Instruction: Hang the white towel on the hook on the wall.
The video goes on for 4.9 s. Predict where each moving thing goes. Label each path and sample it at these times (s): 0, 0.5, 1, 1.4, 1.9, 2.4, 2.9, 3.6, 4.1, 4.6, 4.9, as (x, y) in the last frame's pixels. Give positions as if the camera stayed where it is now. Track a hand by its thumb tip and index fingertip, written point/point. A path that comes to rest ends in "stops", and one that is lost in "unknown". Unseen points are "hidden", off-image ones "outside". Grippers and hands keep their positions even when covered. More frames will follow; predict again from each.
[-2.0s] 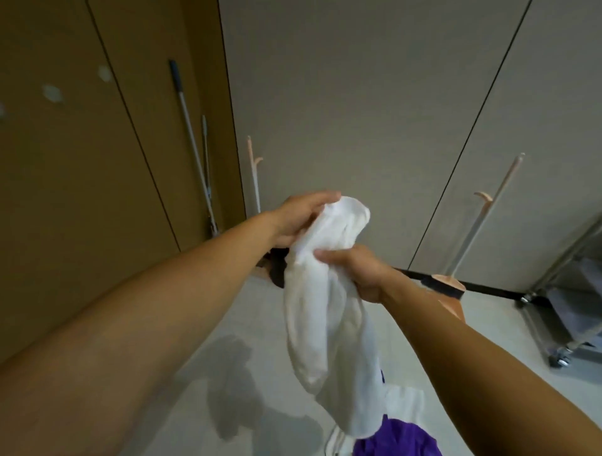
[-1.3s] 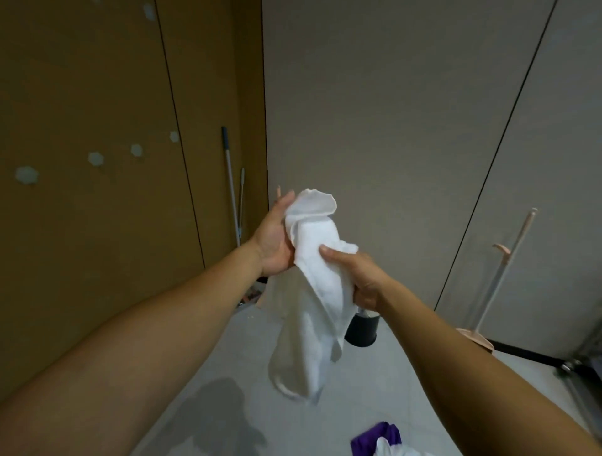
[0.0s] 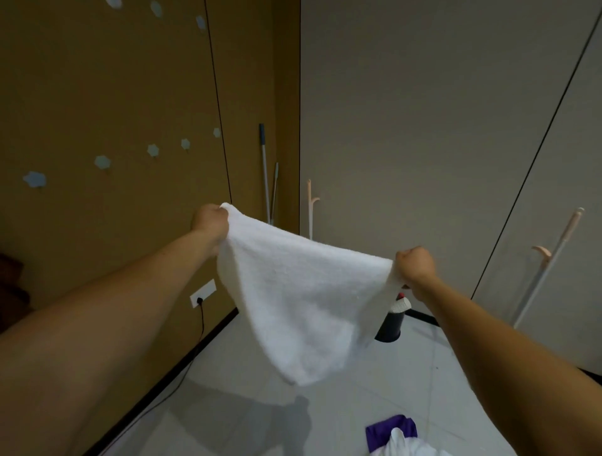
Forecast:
white towel: (306, 296) (264, 303) (215, 279) (192, 297) (200, 276) (214, 256) (197, 254) (105, 195) (56, 155) (12, 84) outside
left hand: (220, 209)/(224, 211) (184, 217)/(194, 210) (108, 213)/(116, 202) (105, 225)/(104, 226) (118, 230)/(109, 222) (122, 217)/(109, 219) (89, 198)/(95, 186) (61, 142)/(62, 154) (2, 83)/outside outside outside
right hand: (403, 259)/(405, 268) (357, 269)/(361, 274) (298, 240)/(301, 225) (274, 228)/(282, 227) (267, 228)/(274, 224) (276, 197)/(276, 197) (223, 176)/(224, 182) (117, 139)/(122, 144) (39, 88)/(60, 94) outside outside

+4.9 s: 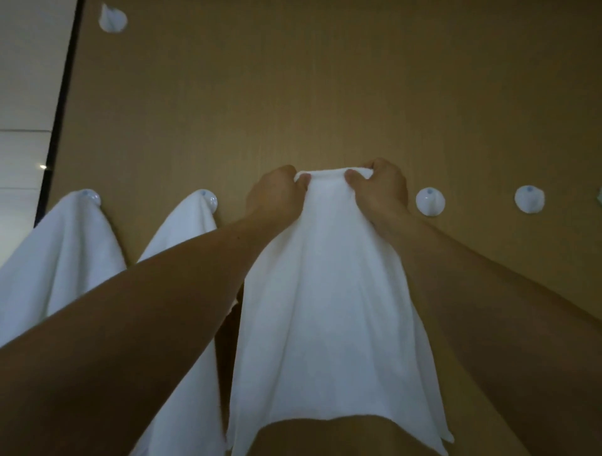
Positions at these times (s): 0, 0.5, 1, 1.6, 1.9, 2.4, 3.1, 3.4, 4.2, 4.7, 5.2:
white towel: (334, 310) (329, 318) (328, 337) (337, 339) (345, 346) (308, 428) stops
left hand: (303, 169)/(292, 185) (313, 221)/(296, 233) (331, 218)/(320, 228) (327, 263)/(330, 242) (329, 293)/(311, 266) (341, 343)/(322, 275) outside unknown
right hand: (351, 169)/(359, 167) (347, 215)/(354, 224) (329, 228)/(336, 230) (327, 267)/(330, 249) (337, 319)/(356, 278) (368, 352)/(398, 299) unknown

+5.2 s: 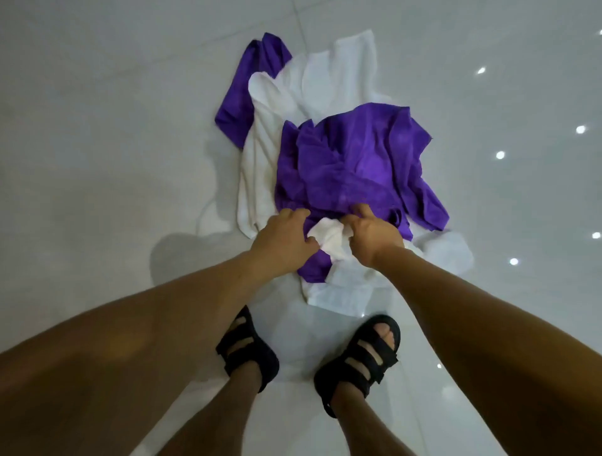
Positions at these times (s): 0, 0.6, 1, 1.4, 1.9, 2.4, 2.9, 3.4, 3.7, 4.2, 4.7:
white towel: (340, 250) (342, 234) hidden hidden hidden hidden hidden hidden hidden hidden hidden
left hand: (315, 238)/(307, 217) (330, 272)/(315, 167) unknown
right hand: (356, 237)/(344, 219) (370, 235)/(402, 227) unknown

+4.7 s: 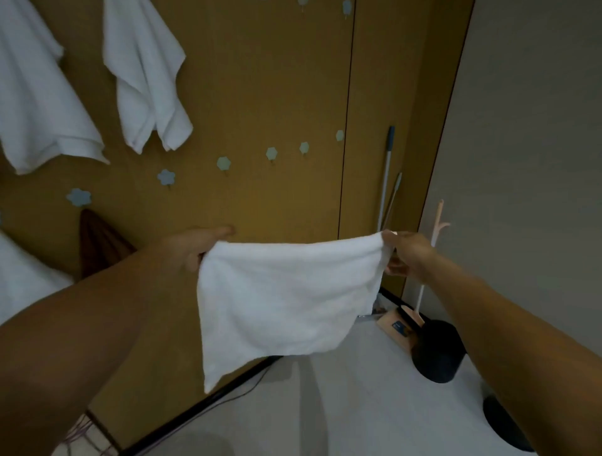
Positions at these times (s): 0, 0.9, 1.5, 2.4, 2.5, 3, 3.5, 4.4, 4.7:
white towel: (287, 296) (291, 289) (297, 289) (297, 259) (292, 249) (257, 176) (248, 118) (212, 67) (216, 70)
left hand: (237, 236)/(229, 250) (202, 229)/(210, 225) (208, 234)/(204, 227) (208, 195)/(204, 196) (204, 182)/(203, 181) (239, 129)/(223, 142) (206, 40)/(206, 47) outside outside/(194, 2)
right hand: (384, 234)/(383, 242) (372, 231)/(372, 238) (373, 232)/(380, 228) (362, 196)/(354, 189) (343, 177)/(335, 175) (283, 120)/(289, 130) (248, 48)/(253, 51) outside outside

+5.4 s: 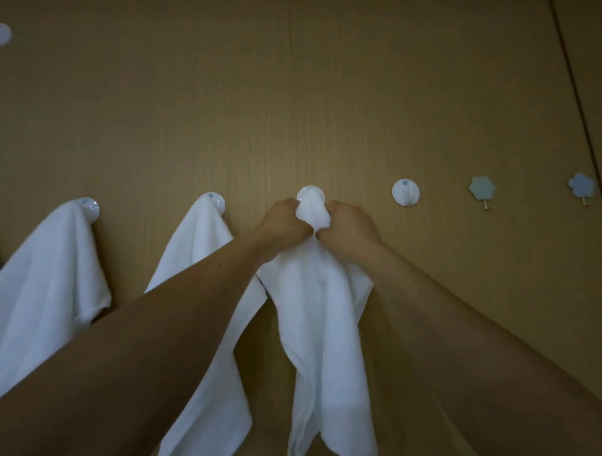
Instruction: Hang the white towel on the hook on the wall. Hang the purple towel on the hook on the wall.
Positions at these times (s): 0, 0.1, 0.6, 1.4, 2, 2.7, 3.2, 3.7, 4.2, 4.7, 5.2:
white towel: (322, 324) (320, 326) (324, 332) (308, 321) stops
left hand: (312, 222)/(310, 219) (303, 226)/(313, 225) (302, 278)/(286, 266) outside/(316, 437) unknown
right hand: (323, 227)/(323, 223) (321, 225)/(318, 223) (327, 276)/(334, 273) outside unknown

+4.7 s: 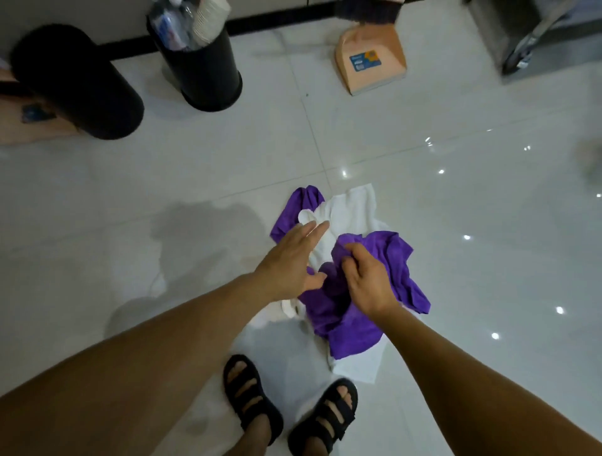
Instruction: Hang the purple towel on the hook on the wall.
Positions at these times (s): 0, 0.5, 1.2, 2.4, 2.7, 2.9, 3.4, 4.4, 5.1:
right hand: (348, 259)/(343, 261) (278, 108)/(274, 100) unknown

